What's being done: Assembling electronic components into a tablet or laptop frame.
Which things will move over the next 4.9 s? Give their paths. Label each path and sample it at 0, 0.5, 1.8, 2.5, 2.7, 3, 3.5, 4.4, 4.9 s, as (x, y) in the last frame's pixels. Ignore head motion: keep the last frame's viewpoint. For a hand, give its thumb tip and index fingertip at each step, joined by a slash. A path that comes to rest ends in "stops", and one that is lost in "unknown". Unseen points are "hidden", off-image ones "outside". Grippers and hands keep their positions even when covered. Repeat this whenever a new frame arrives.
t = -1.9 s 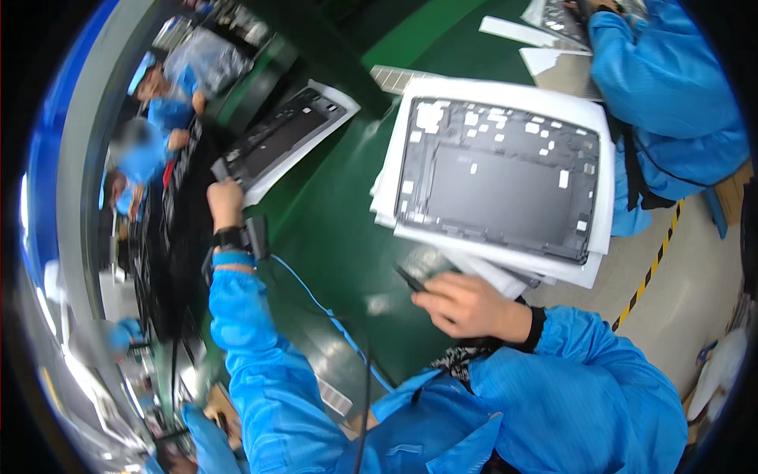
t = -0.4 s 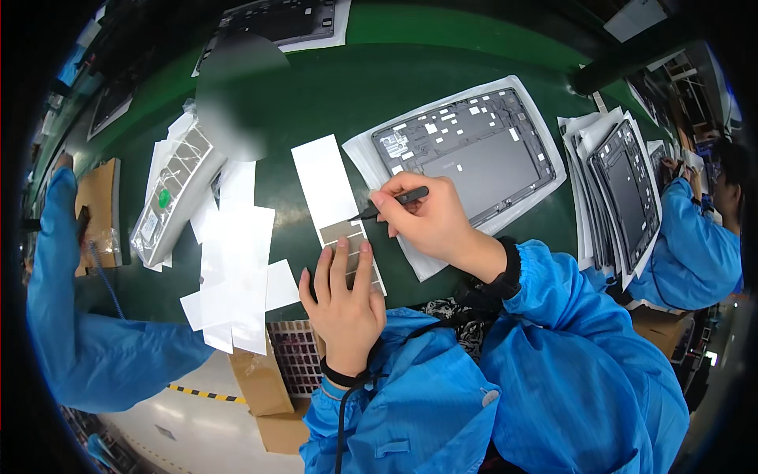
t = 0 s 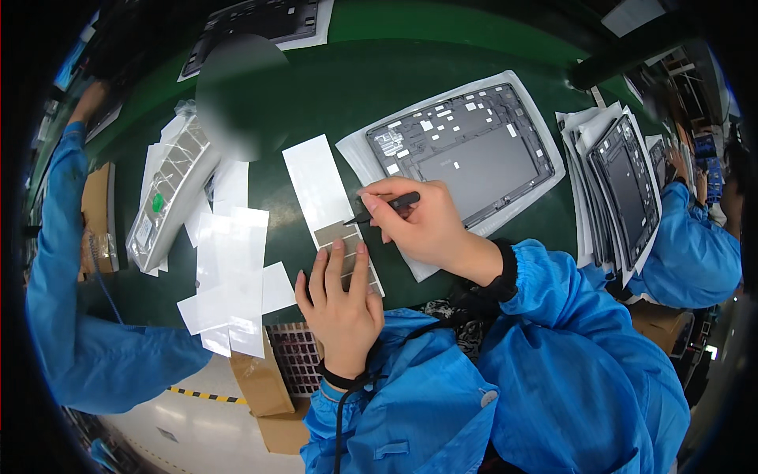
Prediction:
black tweezers: (384, 209) (434, 145) (426, 141) (372, 200) (367, 208) (369, 210) (462, 198) (455, 206) (496, 170)
small gray-brown adhesive patch: (345, 229) (391, 170) (384, 167) hidden hidden hidden (393, 170) stops
small gray-brown adhesive patch: (324, 236) (324, 236) (324, 236) (324, 236) (324, 236) (326, 237) (421, 220) (415, 220) hidden
left hand: (360, 290)/(361, 246) (383, 243)/(372, 215) (390, 198)/(381, 160) (367, 274)/(362, 242) (370, 274)/(364, 243) (375, 274)/(368, 244) (407, 263)/(397, 239) (422, 252)/(407, 221) (433, 248)/(412, 216)
right hand: (368, 202)/(363, 200) (425, 131)/(416, 132) (416, 129)/(412, 136) (364, 199)/(364, 200) (360, 207)/(359, 207) (364, 207)/(358, 204) (460, 185)/(445, 182) (450, 200)/(441, 205) (509, 154)/(494, 161)

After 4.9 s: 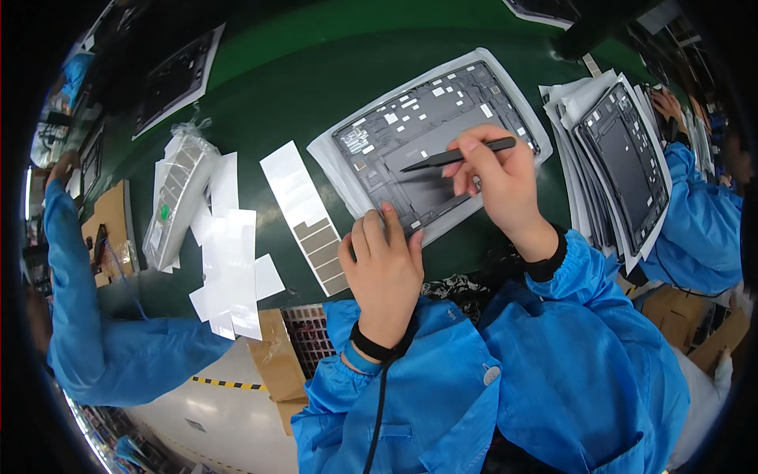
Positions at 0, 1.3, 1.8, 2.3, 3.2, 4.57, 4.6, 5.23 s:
black tweezers: (457, 155) (427, 148) (555, 122) (541, 166) (545, 161) (521, 166) (523, 167) (526, 177)
gray tablet frame on white foam sheet: (431, 149) (431, 149) (445, 150) (463, 154) (460, 157) (426, 159) (426, 156) (282, 40)
small gray-brown adhesive patch: (302, 230) (362, 168) (527, 136) (505, 170) (515, 168) hidden hidden hidden
left hand: (412, 237)/(386, 207) (364, 255)/(347, 227) (430, 223)/(434, 181) (477, 223)/(487, 175) (490, 214)/(495, 167) (308, 171)/(287, 185) (312, 169)/(293, 187) (184, 33)/(193, 48)
right hand: (468, 138)/(456, 146) (421, 141)/(427, 99) (553, 119)/(566, 89) (540, 162)/(546, 141) (542, 156)/(549, 148) (525, 174)/(526, 158) (524, 176)/(525, 159) (523, 191)/(523, 179)

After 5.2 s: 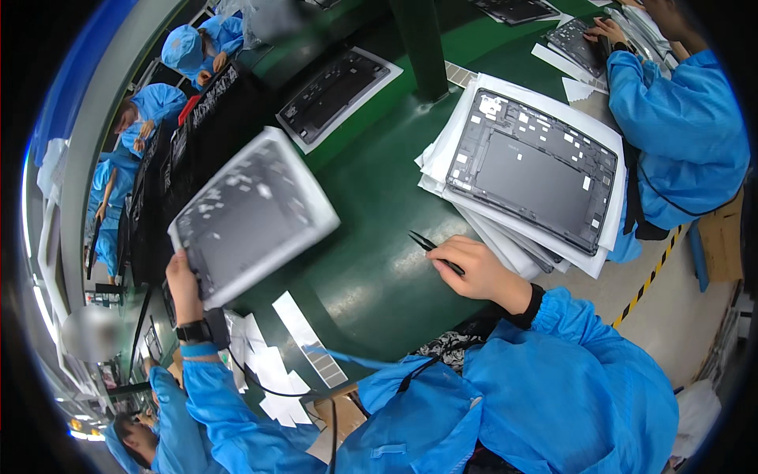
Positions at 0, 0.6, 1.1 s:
gray tablet frame on white foam sheet: (249, 216) (228, 206) (222, 216)
gray tablet frame on white foam sheet: (335, 96) (335, 96) (326, 121)
left hand: (183, 247)/(195, 251) (256, 145)/(257, 165) (259, 163)/(264, 169)

